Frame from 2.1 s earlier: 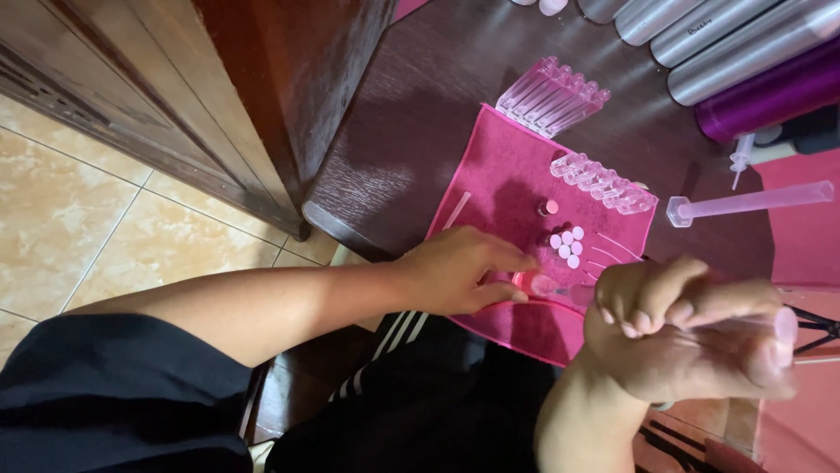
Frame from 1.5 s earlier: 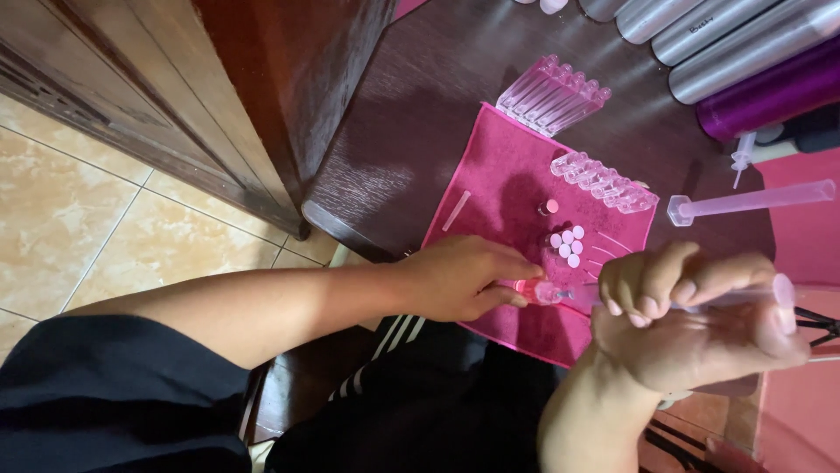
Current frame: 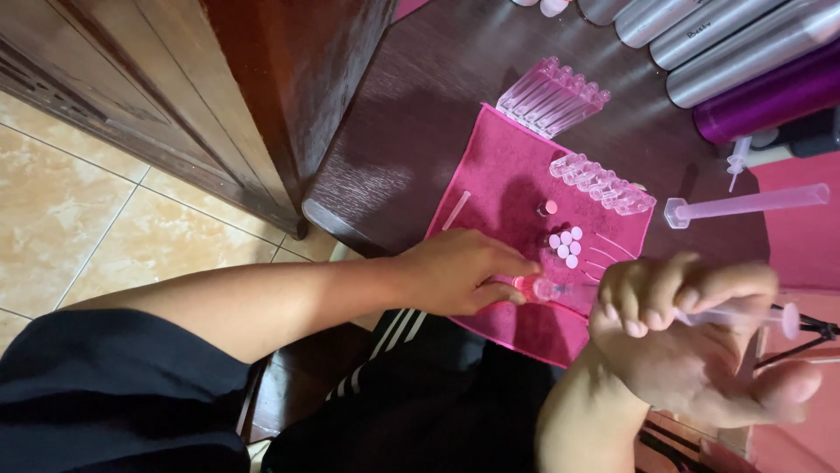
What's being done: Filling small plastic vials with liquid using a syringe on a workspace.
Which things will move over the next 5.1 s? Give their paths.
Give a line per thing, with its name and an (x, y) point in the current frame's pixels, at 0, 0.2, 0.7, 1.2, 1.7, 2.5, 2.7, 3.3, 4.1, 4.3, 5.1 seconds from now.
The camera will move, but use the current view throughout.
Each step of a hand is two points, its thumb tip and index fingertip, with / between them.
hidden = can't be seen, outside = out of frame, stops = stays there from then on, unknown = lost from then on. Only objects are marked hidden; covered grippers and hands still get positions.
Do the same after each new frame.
clear syringe with needle: (669, 307) (673, 305) (694, 324) (700, 327) (704, 323) (690, 308) (694, 311) (711, 321) stops
left hand: (522, 296)/(537, 280) (522, 298)/(541, 281) (522, 289)/(542, 268) (525, 286)/(545, 261) (524, 290)/(546, 270) (520, 290)/(541, 270) (521, 292)/(537, 267) (524, 295)/(540, 268) stops
right hand: (814, 373)/(693, 314) (839, 378)/(698, 308) outside/(721, 341) outside/(735, 348) outside/(742, 350) outside/(716, 322) (839, 368)/(729, 317) (838, 400)/(740, 337) outside/(763, 346) outside/(763, 341) outside/(774, 342)

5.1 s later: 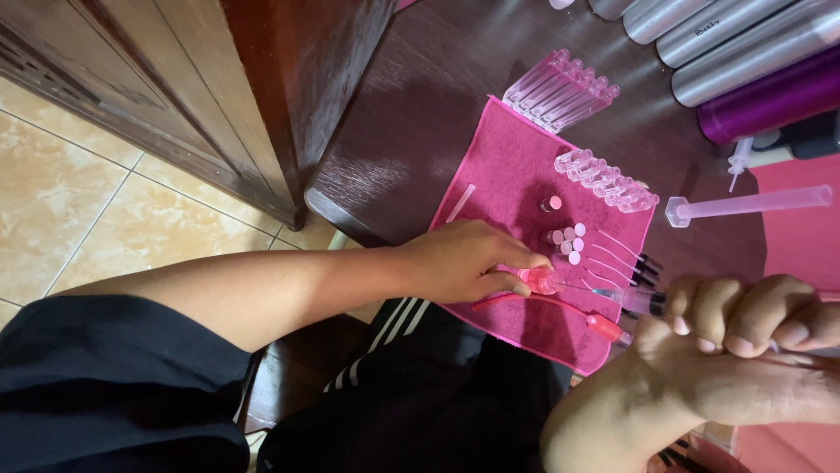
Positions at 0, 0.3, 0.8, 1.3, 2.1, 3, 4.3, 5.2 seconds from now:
clear syringe with needle: (724, 321) (725, 320) (725, 321) (724, 322) (724, 324) (725, 300) (775, 311) (757, 305)
small vial of red liquid: (539, 280) (540, 279) (540, 279) (540, 279) (540, 278) (547, 273) (574, 295) (572, 294)
left hand: (531, 290)/(551, 265) (530, 290)/(549, 266) (530, 291)/(551, 263) (530, 290)/(552, 266) (531, 291)/(551, 266) (536, 288)/(559, 260) (558, 313)/(582, 271) (555, 311)/(579, 273)
right hand: outside/(784, 344) outside/(787, 343) outside/(791, 345) outside/(782, 345) outside/(813, 287) outside/(798, 308) outside outside

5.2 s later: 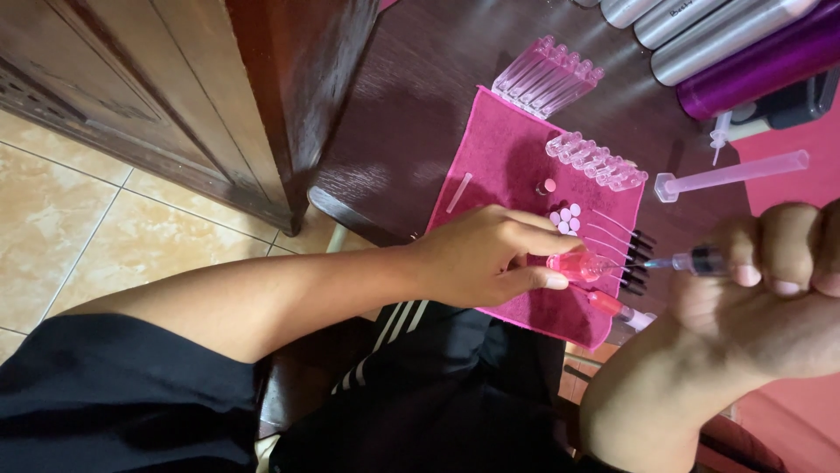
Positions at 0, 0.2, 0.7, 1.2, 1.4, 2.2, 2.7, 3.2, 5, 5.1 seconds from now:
clear syringe with needle: (748, 260) (746, 261) (748, 264) (740, 267) (742, 271) (742, 272) (742, 273) (741, 273) hidden (826, 307)
small vial of red liquid: (576, 265) (576, 265) (575, 267) (569, 263) (568, 263) (568, 264) (568, 263) (567, 264) (537, 227) (522, 231)
left hand: (561, 282)/(581, 245) (561, 283)/(581, 246) (558, 282)/(580, 247) (554, 278)/(576, 243) (554, 277)/(576, 245) (554, 279)/(575, 248) (554, 278)/(575, 244) (554, 278)/(575, 243) (533, 244)/(542, 215) (516, 244)/(534, 228)
right hand: outside/(834, 291) outside/(830, 293) outside/(837, 298) outside/(823, 308) stops

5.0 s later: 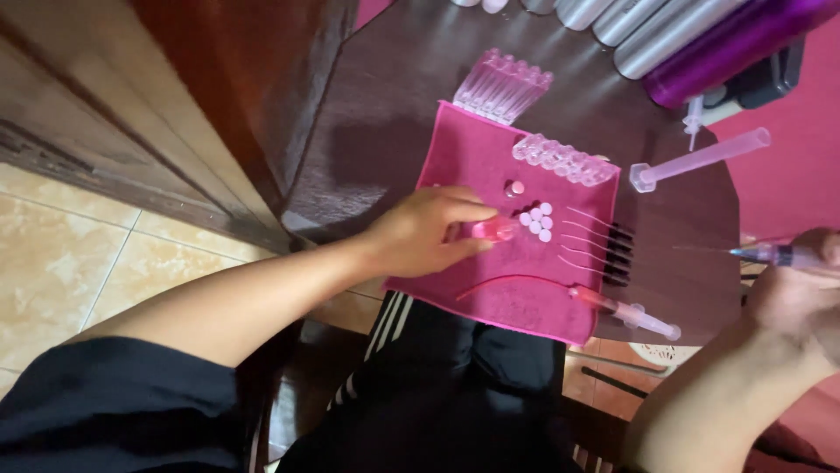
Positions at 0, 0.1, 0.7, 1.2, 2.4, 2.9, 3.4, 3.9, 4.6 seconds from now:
clear syringe with needle: hidden (804, 283) (779, 210) (669, 112) (637, 107) (716, 131) (765, 322) (728, 324) (694, 321)
small vial of red liquid: (493, 230) (482, 236) (485, 239) (466, 238) (467, 229) stops
translucent needle cap: (433, 199) (433, 199) (433, 199) (433, 199) (433, 199) (429, 198) (425, 197) (421, 196) (507, 284)
left hand: (492, 247)/(501, 219) (480, 249)/(496, 232) (479, 254)/(495, 236) (459, 246)/(468, 242) (465, 236)/(476, 204) (472, 255)/(494, 190) (449, 207)/(457, 189) (428, 203)/(420, 202) (517, 271)/(513, 270)

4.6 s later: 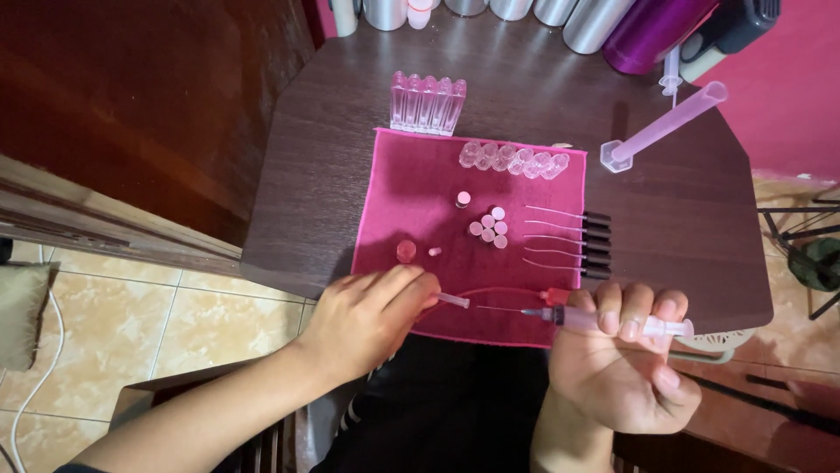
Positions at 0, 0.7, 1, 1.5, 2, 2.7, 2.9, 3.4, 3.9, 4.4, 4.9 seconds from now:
clear syringe with needle: (612, 322) (560, 342) (558, 350) (535, 334) (510, 343) (505, 372) (503, 377) (493, 367) (498, 375) (508, 368) (681, 316)
translucent needle cap: (451, 300) (471, 329) (471, 340) (457, 331) (450, 333) (458, 357) (459, 362) (454, 348) (457, 347) (460, 346) (653, 266)
left hand: (432, 291)/(426, 291) (445, 327)/(459, 321) (451, 337)/(460, 335) (448, 338)/(442, 339) (437, 332)/(437, 336) (454, 351)/(452, 350) (449, 349)/(446, 353) (435, 342)/(443, 342) (447, 353)/(446, 355) (445, 344)/(430, 342) (392, 274)/(385, 292)
right hand: (666, 374)/(663, 327) (629, 369)/(595, 352) (611, 383)/(592, 358) (598, 346)/(567, 338) (480, 356)/(485, 328) (492, 369)/(487, 388) (488, 370)/(479, 395) (472, 368)/(463, 347) (473, 372)/(476, 383) (489, 370)/(483, 346) (691, 340)/(678, 324)

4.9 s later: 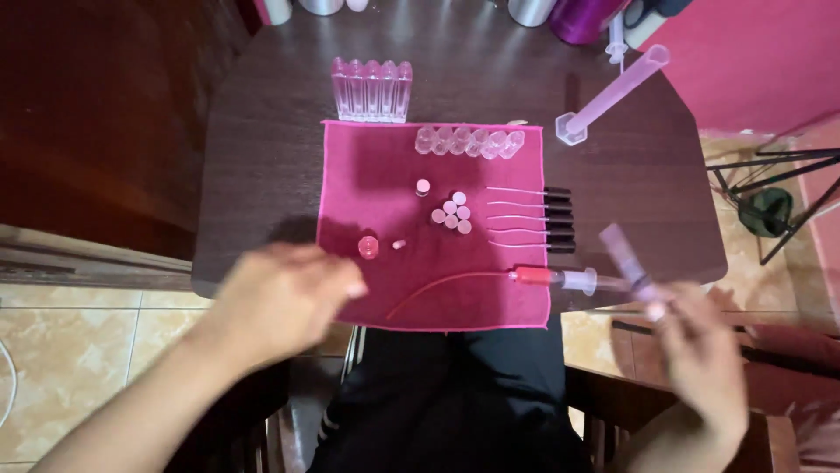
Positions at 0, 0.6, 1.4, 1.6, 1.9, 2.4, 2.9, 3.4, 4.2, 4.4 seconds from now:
clear syringe with needle: (643, 286) (663, 211) stops
translucent needle cap: (613, 240) (643, 161) stops
tiny pale pink vial stopper: (399, 244) (399, 244) (399, 244) (399, 244) (399, 244) (396, 246) (383, 243) (360, 247) (358, 251) (353, 253)
left hand: (353, 279)/(348, 299) (265, 189)/(242, 150) (269, 189)/(247, 149) (273, 220)/(259, 174) (301, 234)/(261, 190) (316, 238)/(261, 188) (321, 243)/(261, 187) (320, 241)/(262, 187) stops
right hand: (654, 308)/(642, 293) (660, 199)/(658, 203) (708, 196)/(718, 183) (736, 206)/(741, 190) (483, 240)/(474, 232) (398, 258)/(395, 251) (394, 247)/(387, 233) (371, 249)/(364, 245) (360, 254)/(359, 255) (356, 257)/(355, 256)

